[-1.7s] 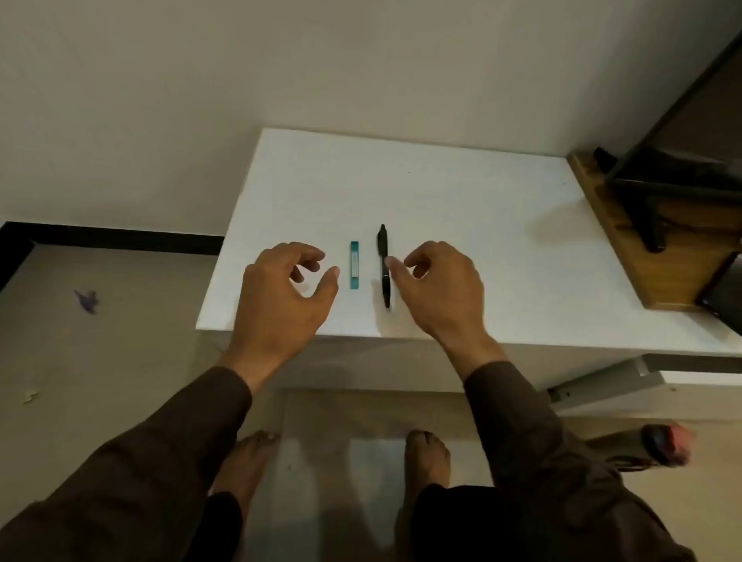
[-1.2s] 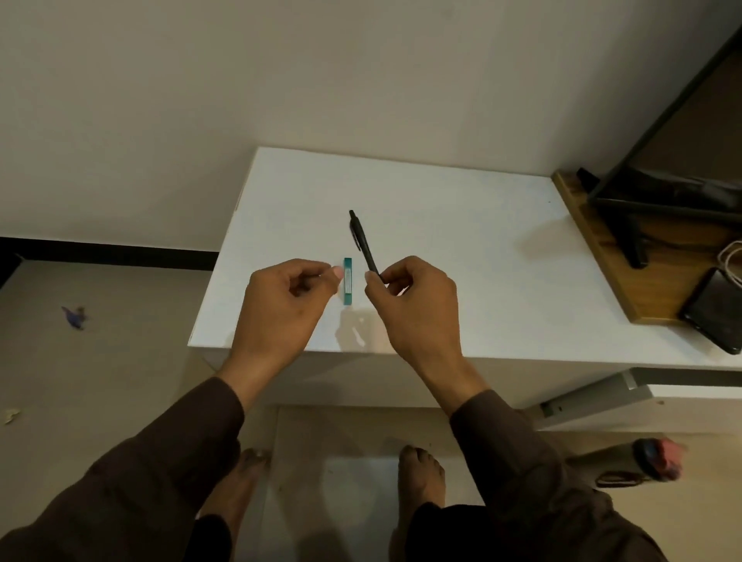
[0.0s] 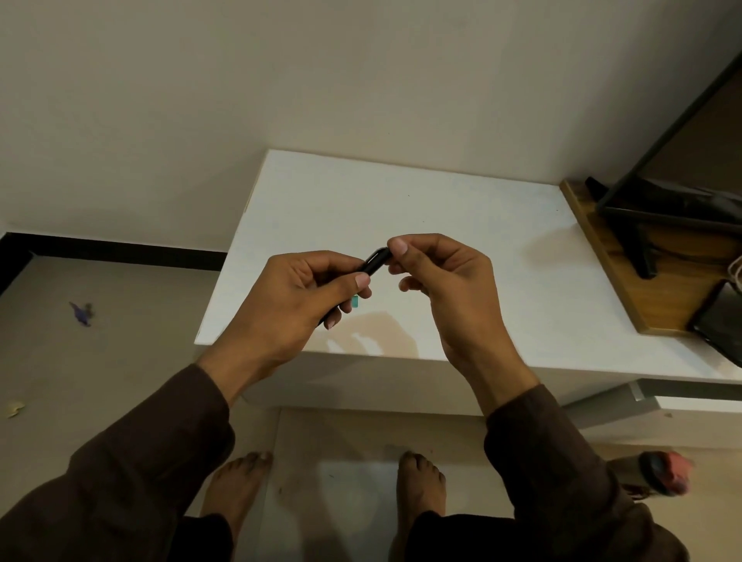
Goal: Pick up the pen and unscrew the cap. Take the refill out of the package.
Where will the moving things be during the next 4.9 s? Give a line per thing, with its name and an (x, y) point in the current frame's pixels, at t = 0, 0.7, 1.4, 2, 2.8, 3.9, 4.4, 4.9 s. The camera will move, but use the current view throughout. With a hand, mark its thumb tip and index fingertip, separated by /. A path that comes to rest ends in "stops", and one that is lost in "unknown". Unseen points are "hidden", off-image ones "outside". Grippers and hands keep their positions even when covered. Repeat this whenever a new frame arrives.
black mechanical pencil: (352, 284) (349, 288) (349, 289) (351, 284) (342, 295) (400, 309) (399, 318) (399, 318)
small black pencil cap: (391, 249) (428, 229) (449, 296) hidden hidden hidden hidden hidden
teal lead refill case: (355, 301) (355, 301) (355, 301) (355, 301) (355, 301) (355, 301) (355, 301) (382, 249)
small teal case cap: (355, 264) (355, 264) (355, 264) (355, 264) (355, 264) (355, 264) (355, 264) (380, 236)
left hand: (355, 277)/(367, 275) (349, 279)/(363, 280) (350, 286)/(361, 284) (352, 282)/(364, 272) (347, 284)/(358, 281) (352, 277)/(351, 275) (365, 278)/(343, 291) (372, 265)/(357, 270)
right hand: (399, 244)/(391, 243) (438, 227)/(425, 223) (454, 272)/(460, 279) (396, 252)/(388, 254) (423, 284)/(424, 297) (393, 297)/(401, 292) (403, 272)/(422, 270) (378, 246)/(377, 244)

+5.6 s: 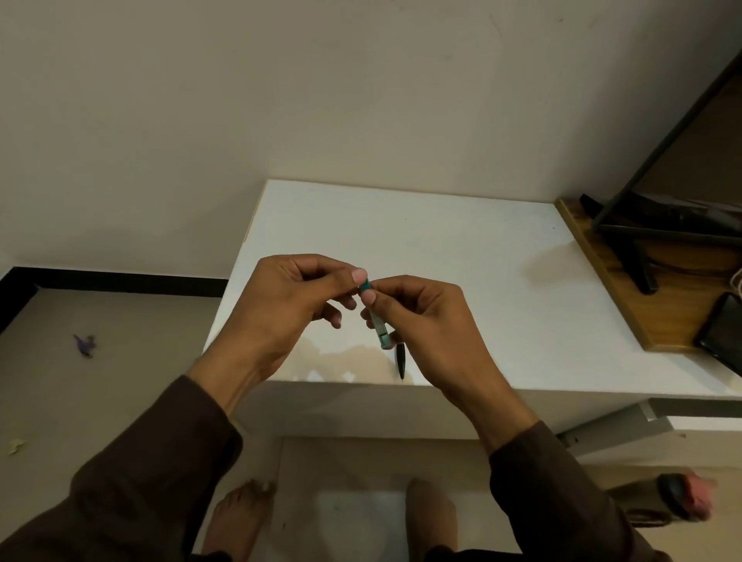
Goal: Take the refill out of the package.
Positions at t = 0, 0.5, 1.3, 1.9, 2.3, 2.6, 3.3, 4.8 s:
teal lead refill case: (377, 317) (379, 318) (381, 316) (392, 302) (396, 308) (393, 309) (396, 311) (408, 283)
small teal case cap: (364, 285) (325, 271) hidden hidden hidden hidden hidden (297, 329)
left hand: (355, 275)/(361, 278) (320, 264)/(323, 268) (319, 290)/(328, 289) (357, 307)/(367, 301) (361, 315)/(369, 308) (359, 316)/(368, 310) (361, 320)/(371, 312) (316, 278)/(318, 282)
right hand: (372, 291)/(360, 292) (374, 297)/(365, 291) (374, 300)/(367, 288) (370, 298)/(366, 288) (372, 305)/(368, 295) (373, 305)/(366, 297) (375, 310)/(366, 299) (407, 285)/(404, 274)

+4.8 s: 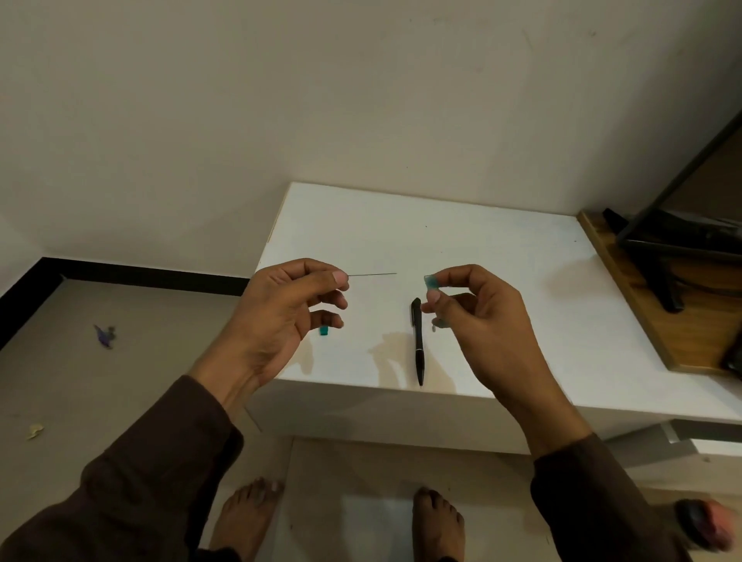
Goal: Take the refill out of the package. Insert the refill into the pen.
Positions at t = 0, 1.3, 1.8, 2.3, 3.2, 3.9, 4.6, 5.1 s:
black mechanical pencil: (419, 341) (419, 341) (419, 341) (419, 341) (419, 341) (419, 341) (419, 341) (420, 312)
teal lead refill case: (434, 290) (250, 282) (337, 292) (360, 294) (357, 323) (366, 336) stops
small teal case cap: (323, 330) hidden (361, 268) (379, 276) (361, 300) (362, 301) (362, 301) hidden
thin pencil lead: (370, 275) (307, 289) (374, 313) (386, 319) (334, 317) (354, 331) (455, 282) (475, 262)
left hand: (344, 281)/(345, 285) (271, 293)/(281, 291) (341, 307)/(346, 306) (357, 312)/(363, 315) (306, 317)/(309, 322) (342, 324)/(342, 335) (441, 334)/(416, 339) (397, 305)/(397, 321)
right hand: (433, 292)/(429, 281) (328, 320)/(325, 323) (370, 269)/(368, 260) (388, 275)/(384, 271) (368, 300)/(365, 293) (363, 332)/(357, 330) (459, 283)/(455, 278) (477, 267)/(478, 256)

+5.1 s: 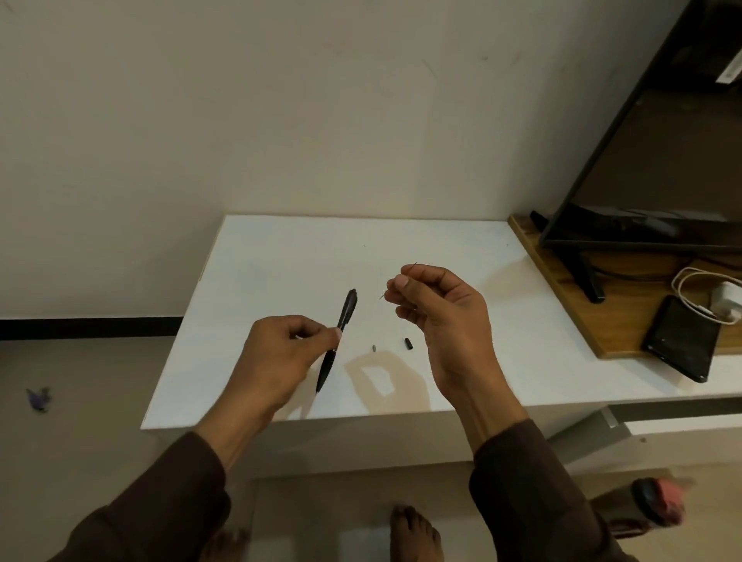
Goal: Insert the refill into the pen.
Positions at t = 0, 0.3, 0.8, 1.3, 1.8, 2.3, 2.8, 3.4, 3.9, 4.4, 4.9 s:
black mechanical pencil: (336, 340) (293, 328) (237, 332) (235, 334) (220, 337) (201, 337) (185, 337) (190, 338) (194, 336) (186, 331) (197, 307)
thin pencil lead: (398, 280) (381, 257) (356, 252) (349, 256) (345, 255) (346, 256) (346, 256) (351, 256) (353, 255) (348, 256) (343, 260)
left hand: (332, 330)/(333, 346) (311, 334)/(319, 314) (293, 338)/(304, 317) (291, 337)/(302, 319) (296, 339)/(302, 321) (289, 339)/(302, 320) stops
right hand: (399, 285)/(401, 274) (382, 265)/(400, 235) (356, 254)/(374, 236) (347, 259)/(365, 240) (343, 263)/(357, 243) (343, 264)/(356, 244) (345, 263)/(356, 245) (360, 253)/(373, 237) (364, 249)/(375, 234) (356, 253)/(366, 238) (346, 261)/(355, 243)

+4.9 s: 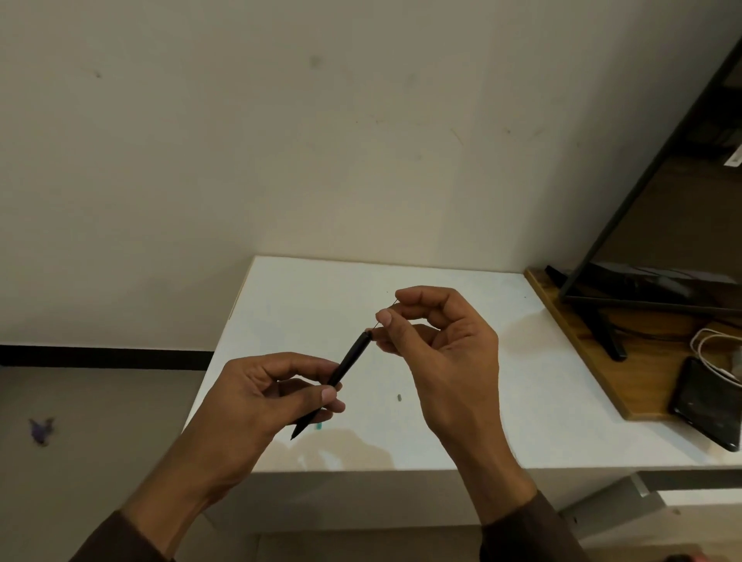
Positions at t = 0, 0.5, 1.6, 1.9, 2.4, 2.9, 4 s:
black mechanical pencil: (332, 382) (330, 383) (328, 381) (328, 382) (328, 382) (330, 375) (318, 362)
left hand: (327, 391)/(338, 367) (326, 390)/(335, 366) (326, 387)/(332, 366) (323, 383)/(333, 365) (324, 386)/(334, 365) (325, 382)/(335, 363) (311, 375)/(317, 356)
right hand: (387, 316)/(398, 300) (379, 321)/(384, 308) (374, 327)/(366, 321) (375, 326)/(363, 317) (367, 330)/(360, 319) (372, 326)/(370, 315) (401, 391)/(397, 392)

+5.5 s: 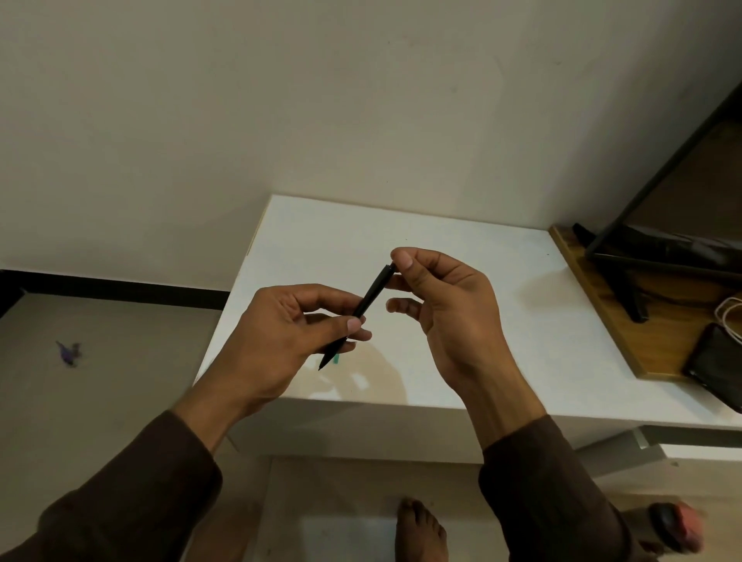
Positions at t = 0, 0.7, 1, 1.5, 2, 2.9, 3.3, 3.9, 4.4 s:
black mechanical pencil: (357, 315) (355, 313) (354, 314) (354, 313) (353, 310) (350, 300) stops
left hand: (352, 322)/(362, 306) (349, 317)/(360, 302) (347, 320)/(358, 305) (347, 317)/(358, 302) (346, 315)/(355, 299) (339, 311)/(351, 293) (337, 310)/(352, 291) (338, 308)/(348, 294) (337, 311)/(350, 297)
right hand: (398, 257)/(391, 258) (404, 255)/(391, 258) (400, 259)/(389, 262) (399, 258)/(388, 260) (392, 269)/(386, 264) (406, 258)/(392, 261) (410, 259)/(395, 266) (405, 267)/(395, 276) (405, 270)/(394, 283)

